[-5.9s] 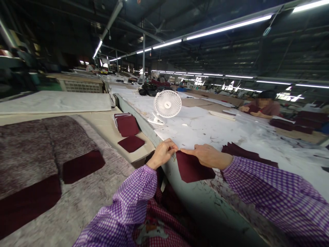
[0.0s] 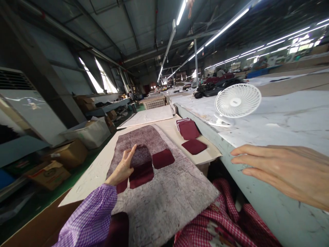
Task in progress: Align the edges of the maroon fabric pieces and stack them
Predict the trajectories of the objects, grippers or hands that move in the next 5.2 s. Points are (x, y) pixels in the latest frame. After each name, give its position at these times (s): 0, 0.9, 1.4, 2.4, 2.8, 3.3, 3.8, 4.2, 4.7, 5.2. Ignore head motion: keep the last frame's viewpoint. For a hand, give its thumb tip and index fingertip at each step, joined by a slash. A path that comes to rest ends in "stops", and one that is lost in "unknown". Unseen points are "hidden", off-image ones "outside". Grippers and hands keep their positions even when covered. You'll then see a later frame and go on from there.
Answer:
maroon fabric bundle with grey strip: (140, 167) (307, 173) outside outside stops
maroon fabric piece: hidden hidden hidden hidden (319, 174) (324, 178) outside (327, 177) (309, 173) outside
left hand: (131, 168)/(136, 145) (241, 159)/(232, 119) (243, 123)/(248, 118) (277, 166)/(287, 169) (280, 161)/(290, 161) (300, 164)/(300, 167) (301, 175)/(306, 166) (293, 171)/(297, 175) (288, 170)/(289, 166) (297, 174)/(302, 175)
right hand: (245, 168)/(233, 169) (306, 160)/(272, 154) (328, 161)/(305, 156) outside (305, 194)/(307, 196) outside outside outside/(319, 168) (326, 185)/(325, 181) outside

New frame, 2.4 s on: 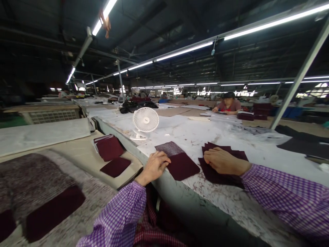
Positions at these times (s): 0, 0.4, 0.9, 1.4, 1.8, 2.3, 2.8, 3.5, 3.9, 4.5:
maroon fabric piece: hidden (179, 162) (179, 164) (182, 161) (180, 163) (175, 164) (201, 134) (220, 160) hidden hidden
stack of maroon fabric pieces: (226, 166) (226, 166) (226, 166) (226, 166) (226, 166) (226, 166) (226, 166) (226, 166) (222, 168) (224, 157)
left hand: (167, 164)/(171, 164) (167, 160)/(171, 158) (171, 160)/(172, 162) (173, 166)/(174, 160) (171, 165)/(172, 167) (169, 165)/(169, 162) (174, 166)/(176, 165) (185, 183)/(187, 186) outside/(184, 230) outside
right hand: (210, 162)/(208, 165) (175, 177)/(176, 178) (180, 162)/(184, 166) (185, 150)/(186, 155) (181, 160)/(178, 159) (179, 168)/(180, 165) (206, 126)/(209, 133) (220, 156)/(217, 150) (218, 160)/(217, 156) (236, 143)/(241, 142)

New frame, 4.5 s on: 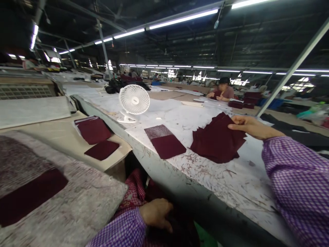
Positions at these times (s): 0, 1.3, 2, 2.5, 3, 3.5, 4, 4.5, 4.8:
stack of maroon fabric pieces: (218, 139) (212, 146) (222, 145) (229, 141) stops
maroon fabric piece: (179, 226) (184, 202) (175, 169) (194, 177) (194, 172) stops
left hand: (174, 235)/(170, 219) (171, 176)/(170, 179) (163, 153)/(158, 156) (177, 159)/(178, 155) (189, 149)/(193, 149) (191, 150)/(194, 154) (191, 150)/(195, 152) (180, 152)/(182, 157) (180, 153)/(182, 156)
right hand: (228, 127)/(232, 127) (212, 140)/(215, 130) (222, 133)/(223, 129) (195, 157)/(186, 148) (196, 154)/(192, 144) (201, 153)/(197, 155) (199, 151)/(193, 149) (200, 152)/(191, 153) (205, 155)/(190, 156)

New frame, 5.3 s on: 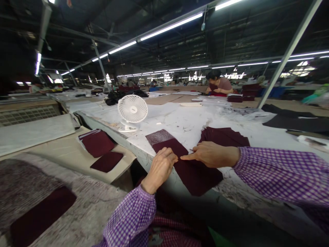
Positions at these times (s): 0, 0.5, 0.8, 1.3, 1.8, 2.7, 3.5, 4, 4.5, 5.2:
maroon fabric piece: (198, 175) (198, 175) (198, 175) (201, 162) hidden hidden hidden hidden hidden hidden
maroon fabric piece: hidden hidden hidden hidden (172, 149) (202, 114) (182, 167) (194, 173) stops
left hand: (177, 158)/(178, 162) (173, 159)/(175, 163) (170, 159)/(173, 164) (170, 165)/(173, 161) (166, 152)/(168, 155) (174, 154)/(173, 153) (170, 151)/(170, 145) (179, 135)/(181, 145) (187, 149)/(190, 149) (188, 151)/(192, 154)
right hand: (202, 156)/(182, 158) (203, 155)/(182, 157) (196, 156)/(177, 160) (198, 148)/(200, 149) (183, 143)/(182, 146) (206, 108)/(207, 113) (191, 157)/(183, 139) (200, 157)/(182, 137) (195, 158)/(187, 140) (199, 152)/(194, 154)

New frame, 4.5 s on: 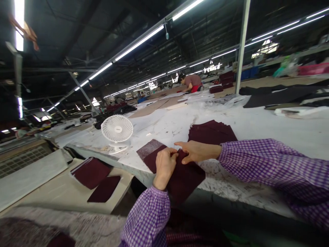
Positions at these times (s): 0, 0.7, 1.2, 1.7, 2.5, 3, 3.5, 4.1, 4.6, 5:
maroon fabric piece: (184, 177) (187, 176) (188, 175) (185, 177) (184, 178) (183, 178) (183, 177) (205, 138) hidden hidden
left hand: (176, 154)/(179, 153) (178, 155)/(183, 157) (178, 154)/(183, 155) (166, 162)/(171, 164) (159, 168)/(164, 170) (156, 168)/(160, 172) (154, 176)/(159, 169) (158, 175)/(160, 171) (150, 163)/(153, 165) (162, 163)/(160, 156)
right hand: (184, 160)/(174, 145) (188, 153)/(184, 156) (187, 154)/(180, 152) (188, 154)/(181, 159) (182, 158)/(166, 163) (183, 158)/(166, 163) (175, 160)/(162, 158) (198, 126)/(198, 127) (167, 159)/(160, 151) (164, 159)/(161, 153)

